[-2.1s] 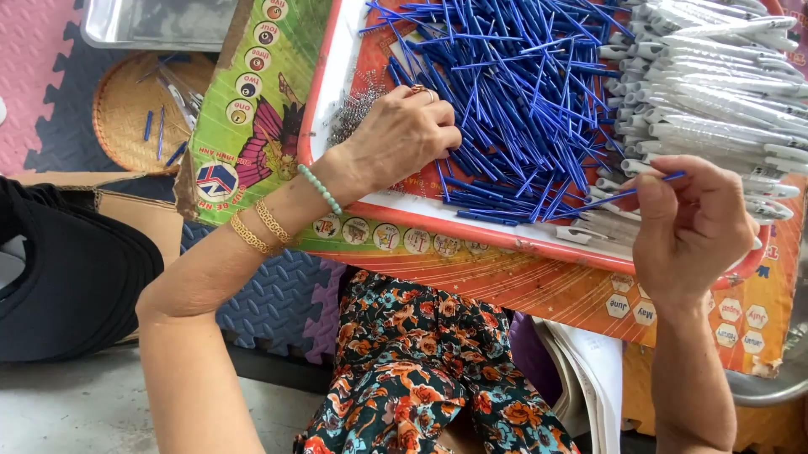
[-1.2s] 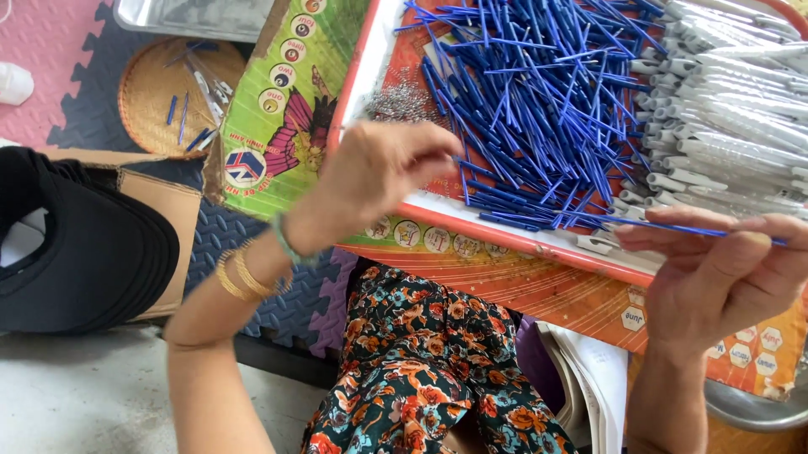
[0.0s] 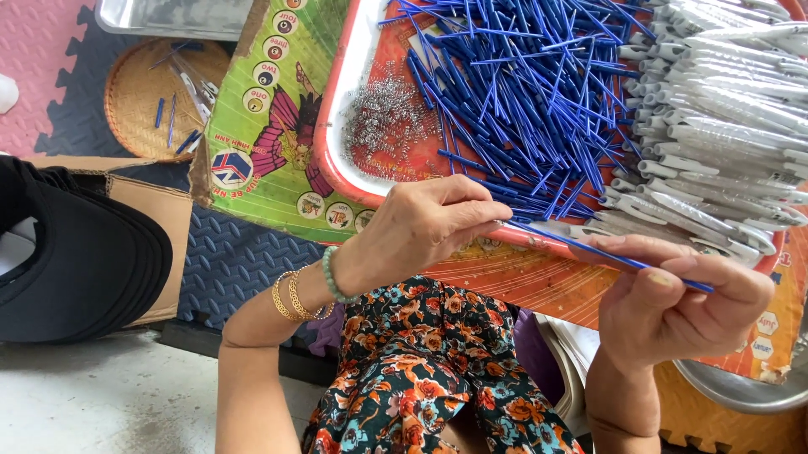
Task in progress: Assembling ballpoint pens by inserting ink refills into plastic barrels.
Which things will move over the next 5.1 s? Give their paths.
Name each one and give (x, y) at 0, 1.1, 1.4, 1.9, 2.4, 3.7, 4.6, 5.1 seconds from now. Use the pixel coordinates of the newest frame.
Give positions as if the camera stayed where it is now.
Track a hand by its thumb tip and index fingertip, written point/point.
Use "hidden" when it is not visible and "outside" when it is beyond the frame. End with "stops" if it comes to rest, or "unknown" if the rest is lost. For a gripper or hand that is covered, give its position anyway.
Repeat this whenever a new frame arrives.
thin blue ink refill: (606, 255) (487, 249) (466, 233) (457, 222) (421, 205) hidden hidden hidden
white plastic pen barrel: hidden (752, 220) (663, 283) (573, 256) (517, 227) (488, 194) (516, 207) (529, 237)
dark blue pen plunger tube: hidden hidden hidden hidden hidden (627, 89) (609, 177) (626, 240)
tiny metal spring: (501, 222) (533, 250) (542, 258) hidden hidden hidden hidden hidden
left hand: (495, 226)/(504, 211) (512, 275)/(518, 259) (519, 267)/(517, 245) (534, 254)/(531, 236) (517, 243)/(528, 209) (511, 211)/(536, 142) (532, 228)/(558, 187) (550, 259)/(583, 227)
right hand: (679, 259)/(699, 264) (749, 224)/(763, 209) (677, 292)/(717, 274) (610, 259)/(605, 248) (524, 244)/(480, 230) (573, 101)/(568, 116) (614, 195)/(608, 170) (583, 254)/(605, 229)

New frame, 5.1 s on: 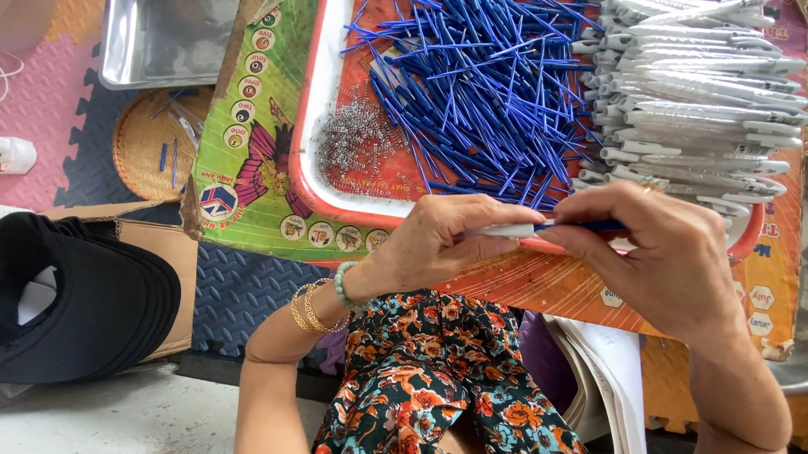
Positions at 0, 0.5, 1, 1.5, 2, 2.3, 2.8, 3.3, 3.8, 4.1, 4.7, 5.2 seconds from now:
white plastic pen barrel: (490, 232) (493, 230) (502, 228) (532, 226) (555, 246) (564, 238) (561, 231) (539, 233) (533, 229) (536, 230) (529, 249) (521, 247)
dark blue pen plunger tube: (583, 226) (588, 216) (580, 218) (596, 231) (616, 246) (623, 235) (646, 230) (670, 226) (644, 220) (633, 222) (643, 238) (639, 245)
left hand: (514, 251)/(538, 217) (514, 254)/(535, 208) (518, 249)/(537, 218) (536, 248)/(553, 210) (561, 262)/(588, 230) (550, 256)/(578, 221) (544, 255)/(569, 218) (532, 256)/(553, 220) (528, 254)/(549, 213) (538, 252)/(569, 214) (533, 267)/(574, 236) (527, 267)/(563, 239)
right hand: (546, 244)/(562, 217) (587, 223)/(580, 201) (561, 230)/(563, 213) (569, 249)/(585, 215) (619, 256)/(611, 238) (634, 236)/(620, 228) (608, 235)/(608, 217) (744, 228)/(743, 225) (701, 225)/(696, 209) (678, 227)/(679, 215) (705, 232)/(703, 226) (701, 245)/(711, 232)

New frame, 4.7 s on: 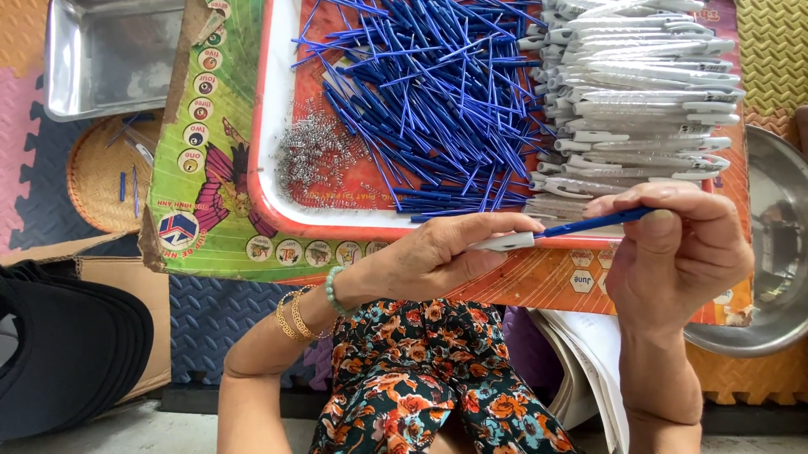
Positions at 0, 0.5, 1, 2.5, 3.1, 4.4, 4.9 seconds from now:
white plastic pen barrel: (492, 243) (485, 242) (479, 235) (514, 241) (522, 245) (513, 256) (499, 261)
dark blue pen plunger tube: (598, 222) (595, 229) (638, 220) hidden (572, 234) (619, 245) (605, 239)
left hand: (498, 261)/(533, 227) (494, 261)/(524, 231) (491, 254)/(518, 209) (516, 259)/(546, 221) (520, 270)/(550, 237) (512, 276)/(550, 231) (513, 275)/(542, 243)
right hand: (653, 210)/(653, 204) (651, 224)/(659, 209) (712, 231)/(707, 206) (549, 256)/(542, 226) (577, 240)/(573, 221) (716, 245)/(645, 226) (675, 233)/(658, 227)

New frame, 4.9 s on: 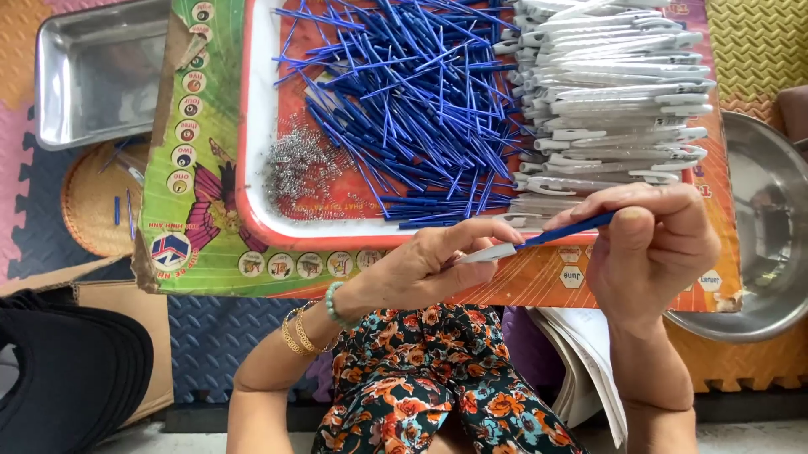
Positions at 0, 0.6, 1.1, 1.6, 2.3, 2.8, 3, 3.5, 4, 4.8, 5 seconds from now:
white plastic pen barrel: (477, 256) (460, 247) (460, 245) (457, 243) (460, 243) (465, 244) (466, 243) (467, 243) (469, 242) (476, 241) (485, 245)
dark blue pen plunger tube: (574, 228) (618, 218) (553, 226) (538, 220) (537, 224) (539, 224) (537, 224) (541, 223) (547, 220) (538, 222) (547, 222)
left hand: (491, 269)/(516, 236) (471, 261)/(493, 230) (479, 265)/(498, 225) (472, 261)/(493, 220) (474, 263)/(493, 224) (481, 265)/(495, 223) (479, 265)/(495, 226) (481, 267)/(495, 228) (482, 267)/(496, 225) (485, 266)/(497, 224) (485, 270)/(506, 230)
right hand: (636, 218)/(624, 214) (694, 223)/(676, 197) (609, 228)/(607, 207) (559, 231)/(565, 199) (547, 228)/(572, 213) (540, 226)/(571, 212) (539, 227)/(565, 211) (546, 225)/(576, 212) (565, 213)/(581, 206) (536, 227)/(557, 203) (567, 227)/(530, 203)

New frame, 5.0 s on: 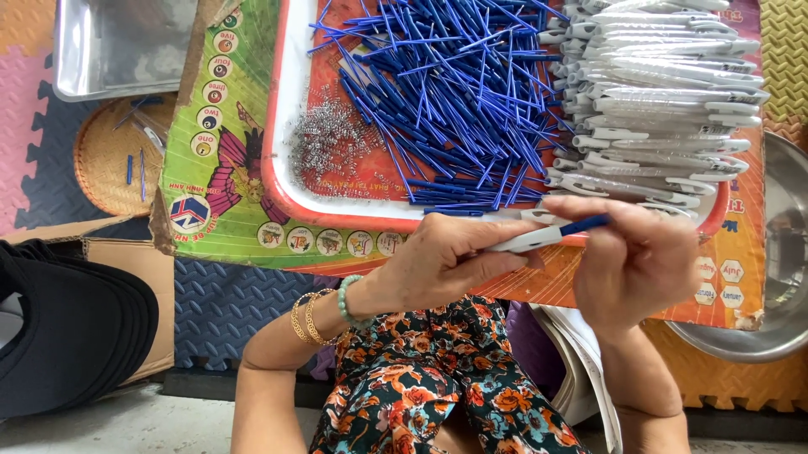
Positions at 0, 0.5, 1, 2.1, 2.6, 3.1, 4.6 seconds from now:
white plastic pen barrel: (520, 242) (538, 244) (538, 250) (553, 266) (802, 247) hidden hidden
dark blue pen plunger tube: (585, 224) hidden hidden (580, 247) hidden hidden hidden
left hand: (518, 268)/(545, 229) (533, 273)/(560, 225) (522, 285)/(555, 246) (536, 282)/(570, 245) (368, 183)/(373, 156) (383, 179)/(375, 170) (479, 297)/(492, 278)
right hand: (605, 232)/(569, 203) (594, 262)/(587, 237) (586, 245)/(587, 236) (497, 306)/(515, 276) (799, 252)/(774, 273) (743, 176)/(740, 175) (643, 338)/(565, 311)

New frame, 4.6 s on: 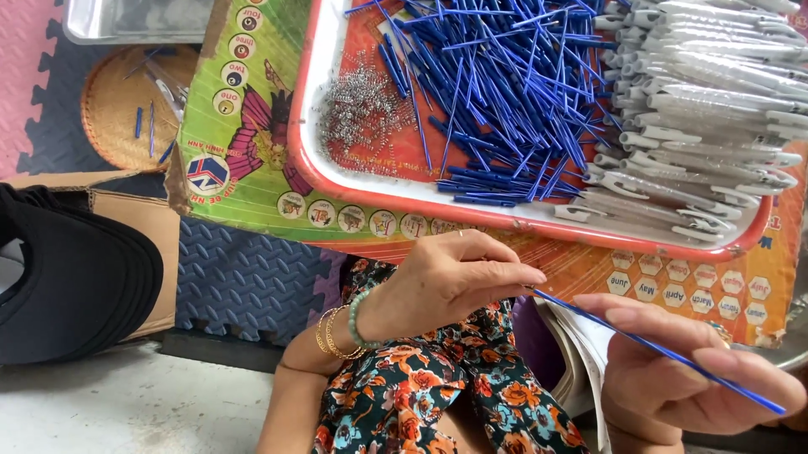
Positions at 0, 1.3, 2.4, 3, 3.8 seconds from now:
thin blue ink refill: (656, 349) (493, 208) (447, 211) (443, 229) (430, 133)
white plastic pen barrel: hidden (756, 226) (586, 238) (530, 247) (432, 185)
left hand: (520, 294)/(539, 275) (519, 245)/(521, 230) (518, 240)/(518, 221) (516, 248)/(529, 229) (447, 188)/(443, 121)
right hand: (692, 351)/(610, 316) (740, 220)/(781, 213) (625, 246)/(629, 230) (555, 252)/(543, 245) (533, 200)/(526, 184)

